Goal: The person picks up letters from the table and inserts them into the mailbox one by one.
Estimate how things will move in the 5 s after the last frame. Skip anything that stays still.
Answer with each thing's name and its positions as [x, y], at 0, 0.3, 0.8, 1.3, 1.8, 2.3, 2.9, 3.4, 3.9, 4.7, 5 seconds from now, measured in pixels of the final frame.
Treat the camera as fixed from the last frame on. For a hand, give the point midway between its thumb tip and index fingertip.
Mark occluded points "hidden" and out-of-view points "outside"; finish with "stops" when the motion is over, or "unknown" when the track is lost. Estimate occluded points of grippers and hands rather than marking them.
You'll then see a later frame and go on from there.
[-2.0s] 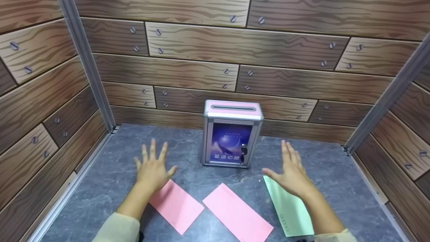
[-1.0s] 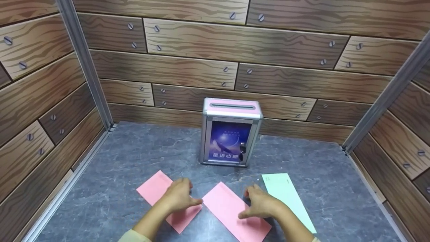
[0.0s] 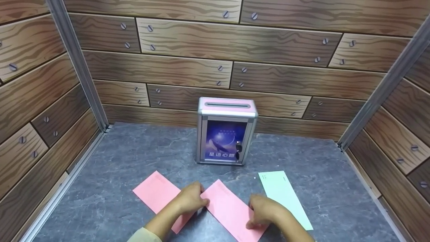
pink envelope: [233, 212] [233, 210] [232, 206] [229, 201] [228, 203] [229, 201] [226, 195] [228, 193] [228, 185] [226, 166] [228, 160]
left hand: [213, 198] [212, 194] [214, 186] [215, 175] [220, 175] [222, 175] [221, 170] [223, 170] [222, 162] [220, 145] [221, 139]
right hand: [254, 219] [254, 217] [254, 214] [249, 209] [246, 195] [248, 179] [248, 175] [249, 174] [251, 167] [248, 151] [250, 144]

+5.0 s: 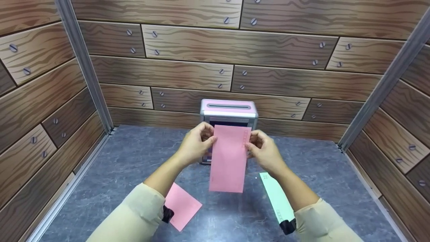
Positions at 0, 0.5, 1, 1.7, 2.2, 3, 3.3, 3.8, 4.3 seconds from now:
pink envelope: [229, 159] [232, 155] [232, 152] [233, 136] [235, 122] [235, 94] [235, 90] stops
left hand: [222, 139] [224, 135] [223, 134] [223, 122] [223, 110] [222, 86] stops
right hand: [250, 144] [252, 140] [252, 138] [255, 125] [258, 113] [260, 89] [259, 86] [258, 87] [255, 90]

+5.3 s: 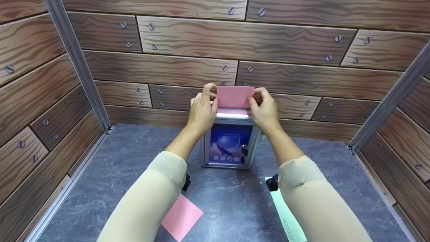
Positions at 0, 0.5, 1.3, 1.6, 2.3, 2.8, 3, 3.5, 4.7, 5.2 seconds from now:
pink envelope: [180, 216] [180, 216] [180, 216] [180, 216] [180, 216] [180, 216] [180, 216] [180, 216] [180, 216] [168, 218]
left hand: [223, 97] [224, 99] [224, 102] [224, 104] [223, 108] [214, 114] [205, 125] [175, 156] [154, 199] [155, 202]
right hand: [255, 102] [256, 103] [257, 103] [256, 106] [261, 111] [269, 113] [272, 120] [246, 156] [207, 220] [207, 222]

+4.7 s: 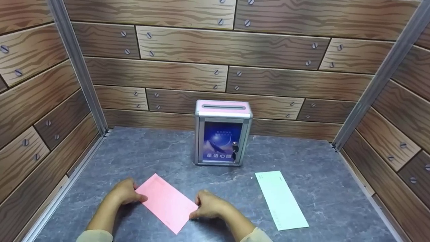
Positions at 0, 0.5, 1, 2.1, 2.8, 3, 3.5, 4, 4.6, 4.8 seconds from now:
pink envelope: [167, 203] [166, 203] [166, 203] [175, 197] [182, 196] [185, 194] [194, 193] [204, 193] [213, 182] [214, 181]
left hand: [150, 195] [152, 198] [151, 197] [160, 183] [171, 174] [174, 171] [184, 169] [196, 167] [204, 168] [205, 167]
right hand: [201, 212] [201, 215] [201, 215] [203, 210] [205, 212] [205, 210] [208, 193] [221, 178] [228, 167] [230, 165]

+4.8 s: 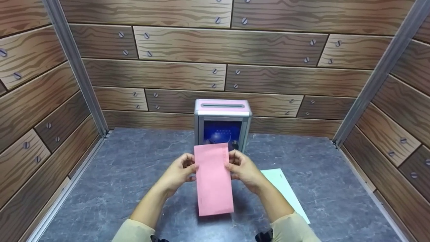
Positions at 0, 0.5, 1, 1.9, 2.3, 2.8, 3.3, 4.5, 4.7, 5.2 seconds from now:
pink envelope: [214, 179] [217, 173] [218, 167] [220, 156] [222, 149] [226, 140] [230, 122] [229, 79] [228, 82] [230, 88]
left hand: [205, 166] [208, 160] [209, 148] [210, 138] [213, 133] [217, 125] [219, 109] [215, 70] [216, 74] [218, 84]
right hand: [230, 164] [236, 156] [239, 148] [241, 140] [243, 137] [248, 130] [251, 113] [252, 76] [253, 79] [252, 90]

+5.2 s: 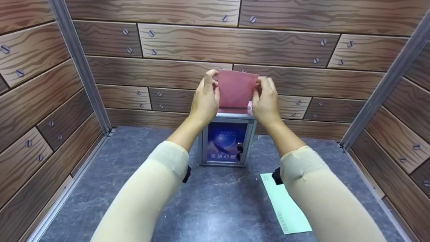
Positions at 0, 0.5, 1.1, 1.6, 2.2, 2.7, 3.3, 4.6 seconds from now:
pink envelope: [236, 89] [234, 95] [232, 98] [232, 100] [230, 101] [230, 105] hidden hidden
left hand: [224, 85] [223, 93] [221, 99] [221, 102] [219, 105] [218, 110] [210, 112] [250, 187]
right hand: [259, 91] [257, 97] [253, 102] [253, 103] [252, 105] [253, 111] [269, 116] [287, 175]

